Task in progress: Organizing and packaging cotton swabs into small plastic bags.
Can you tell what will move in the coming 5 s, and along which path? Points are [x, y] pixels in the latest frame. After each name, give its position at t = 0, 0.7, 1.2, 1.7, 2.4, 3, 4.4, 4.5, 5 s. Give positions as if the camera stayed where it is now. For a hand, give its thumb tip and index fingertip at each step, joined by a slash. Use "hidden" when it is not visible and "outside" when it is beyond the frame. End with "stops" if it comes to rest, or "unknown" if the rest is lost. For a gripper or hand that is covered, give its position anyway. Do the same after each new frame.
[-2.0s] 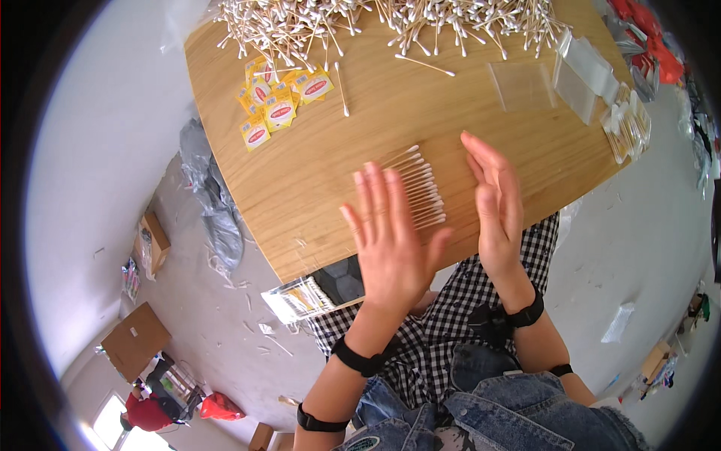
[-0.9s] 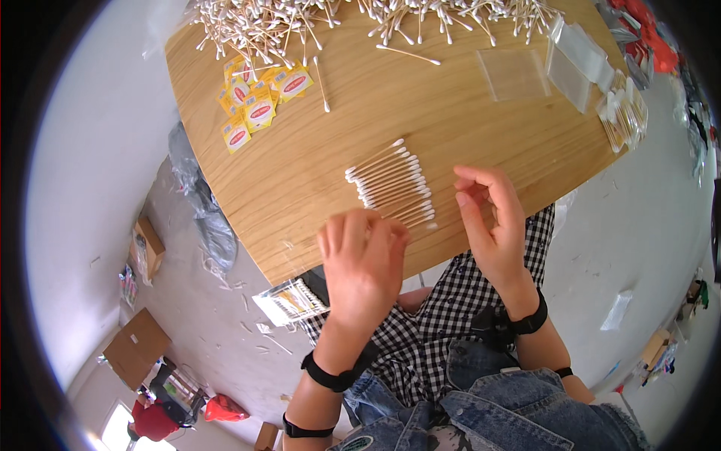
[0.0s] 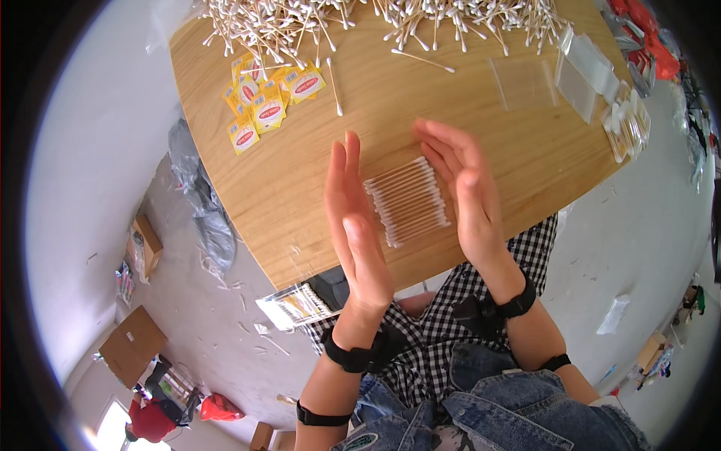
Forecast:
left hand: [342, 207]/[331, 137] [466, 241]/[382, 163] [457, 232]/[391, 165] stops
right hand: [476, 170]/[427, 121] [486, 180]/[473, 154] [464, 205]/[459, 220] [460, 212]/[455, 221] [528, 218]/[536, 219] [459, 212]/[466, 211] [450, 216]/[454, 213] [448, 217]/[453, 214] [559, 216]/[562, 212]

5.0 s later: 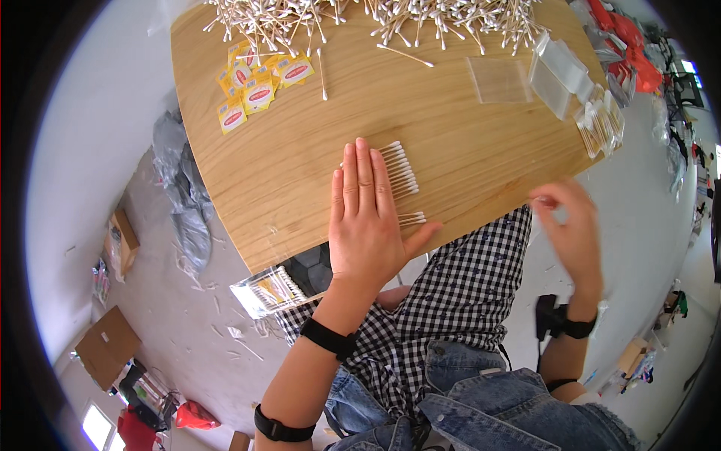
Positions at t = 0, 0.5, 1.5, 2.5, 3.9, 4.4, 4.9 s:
row of cotton swabs: [389, 184] [390, 183] hidden hidden [392, 186] [396, 197] [378, 200]
single cotton swab: hidden hidden hidden hidden [381, 151] [370, 144] [410, 111]
single cotton swab: hidden hidden hidden hidden [382, 155] [372, 148] [410, 116]
right hand: [535, 206]/[538, 201] [436, 194]/[440, 192] [439, 169]/[430, 183] [439, 169]/[424, 171] [431, 161]/[416, 156] [404, 136]/[403, 130] [461, 172]/[438, 142]

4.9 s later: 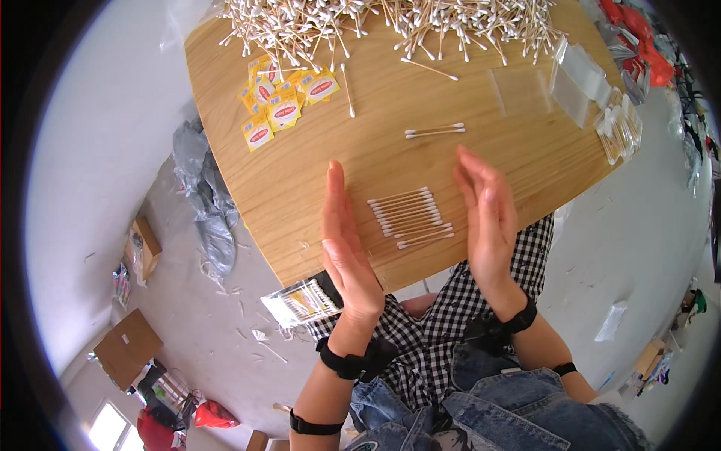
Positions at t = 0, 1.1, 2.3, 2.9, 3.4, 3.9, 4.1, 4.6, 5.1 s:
row of cotton swabs: [410, 218] [415, 228] [416, 232] [417, 223] stops
pair of cotton swabs: hidden hidden hidden hidden hidden hidden hidden [428, 236] [458, 220]
left hand: [338, 239]/[340, 168] [376, 269]/[358, 195] [365, 266]/[353, 195] [416, 296]/[418, 285] [431, 295]/[425, 275] [440, 293]/[430, 246] [439, 297]/[429, 251] [437, 297]/[423, 249] [437, 292]/[423, 244]
right hand: [488, 188]/[464, 157] [450, 191]/[432, 162] [405, 191]/[401, 146] [420, 183]/[395, 145] [429, 176]/[413, 144] [439, 234]/[446, 236] [440, 230]/[445, 232] [439, 235]/[442, 228] [483, 228]/[487, 228]

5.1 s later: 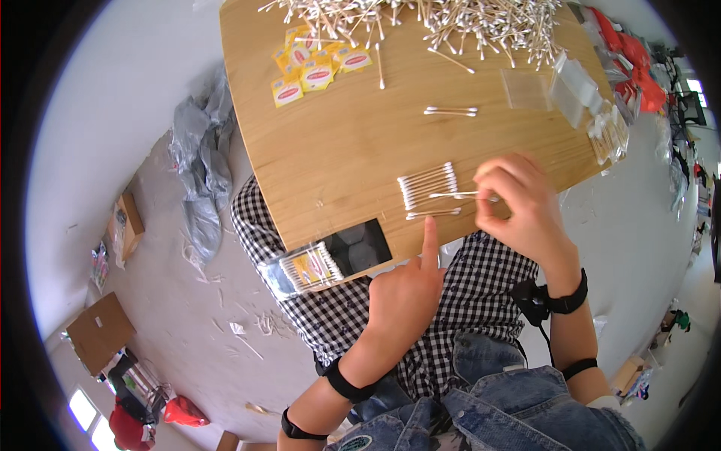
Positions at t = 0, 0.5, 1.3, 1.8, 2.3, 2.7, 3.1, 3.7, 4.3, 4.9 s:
row of cotton swabs: [429, 188] [429, 188] [429, 188] [429, 188] [431, 198] [433, 197] [428, 193] [431, 203] [431, 201] [425, 209]
single cotton swab: [449, 113] [449, 113] [423, 150] [419, 171] hidden hidden hidden hidden hidden hidden
pair of cotton swabs: [464, 195] [524, 177] hidden hidden hidden hidden hidden hidden hidden hidden
left hand: [436, 275]/[425, 223] [425, 144]/[431, 127] [403, 163]/[401, 158] [385, 179]/[376, 151] unknown
right hand: [487, 204]/[493, 201] [528, 178]/[531, 171] [474, 160]/[477, 148] [557, 185]/[550, 159] [483, 174]/[457, 137] [491, 191]/[458, 147] [471, 184]/[442, 143] [495, 182]/[465, 150] [482, 183]/[446, 153] [414, 172]/[412, 131]

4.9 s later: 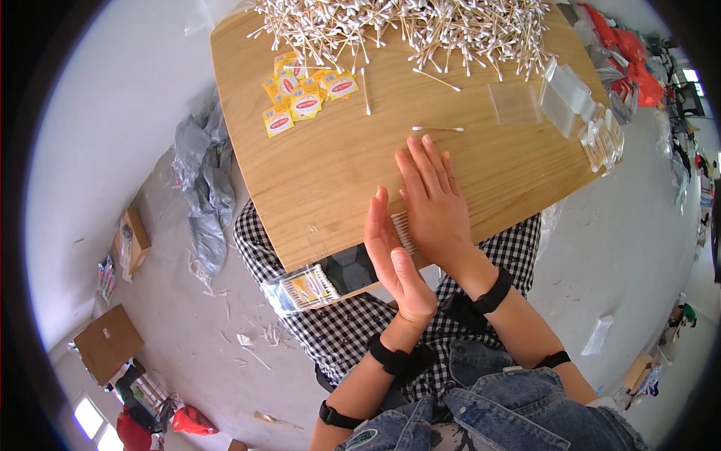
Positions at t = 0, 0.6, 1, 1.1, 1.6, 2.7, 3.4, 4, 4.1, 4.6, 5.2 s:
row of cotton swabs: [417, 228] [419, 225] [364, 257] [361, 258] [340, 274] [314, 286] hidden hidden hidden hidden hidden
clear plastic swab bag with yellow label: [300, 290] [300, 290] [312, 280] [311, 281] [312, 283] [309, 287] [292, 299] [311, 284] stops
loose handful of cotton swabs: hidden hidden hidden hidden hidden hidden hidden hidden hidden [462, 65] [414, 157]
single cotton swab: [438, 129] [438, 129] [438, 129] [438, 129] [438, 129] [438, 129] [438, 129] [440, 133] [440, 115] [446, 101] hidden
left hand: [392, 250]/[371, 198] [296, 270]/[277, 248] [284, 249]/[290, 262] [283, 246]/[293, 262] [281, 245]/[300, 260] [283, 243]/[299, 258] [270, 252]/[287, 267] [263, 248]/[261, 244] [315, 222]/[310, 214] [408, 202]/[402, 192] [404, 209]/[387, 185]
right hand: [406, 192]/[402, 153] [417, 190]/[394, 151] [364, 217]/[337, 184] [358, 220]/[332, 187] [335, 235]/[313, 203] [329, 244]/[324, 197] [322, 269]/[318, 221] [447, 138]/[445, 124] [447, 125]/[450, 111] [459, 74]/[464, 59] [441, 188]/[444, 183]

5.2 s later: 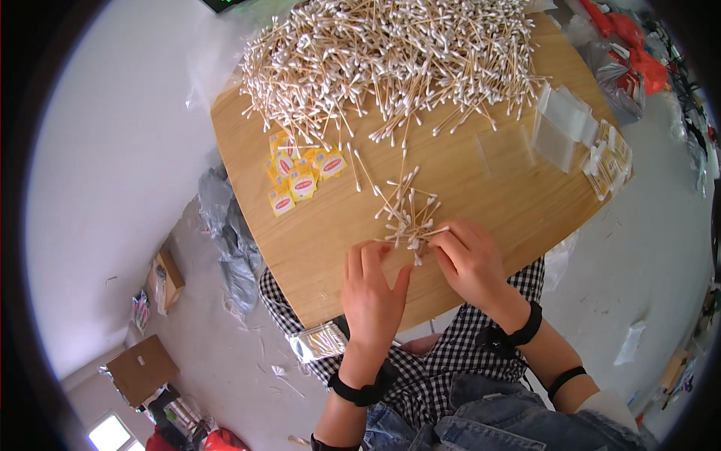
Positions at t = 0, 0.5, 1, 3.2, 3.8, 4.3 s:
loose handful of cotton swabs: [410, 220] [409, 230] [409, 235] [403, 257] [402, 254] [415, 264]
single cotton swab: hidden hidden hidden [445, 247] [473, 206] [576, 213]
left hand: [405, 268]/[385, 250] [410, 246]/[398, 226] [405, 252]/[405, 235] [385, 275]/[383, 269] [384, 274]/[382, 268] [394, 283]/[394, 275]
right hand: [438, 246]/[438, 244] [435, 244]/[435, 239] [435, 234]/[412, 218] [484, 225]/[485, 217] [469, 206]/[469, 202] [578, 221]/[577, 210]

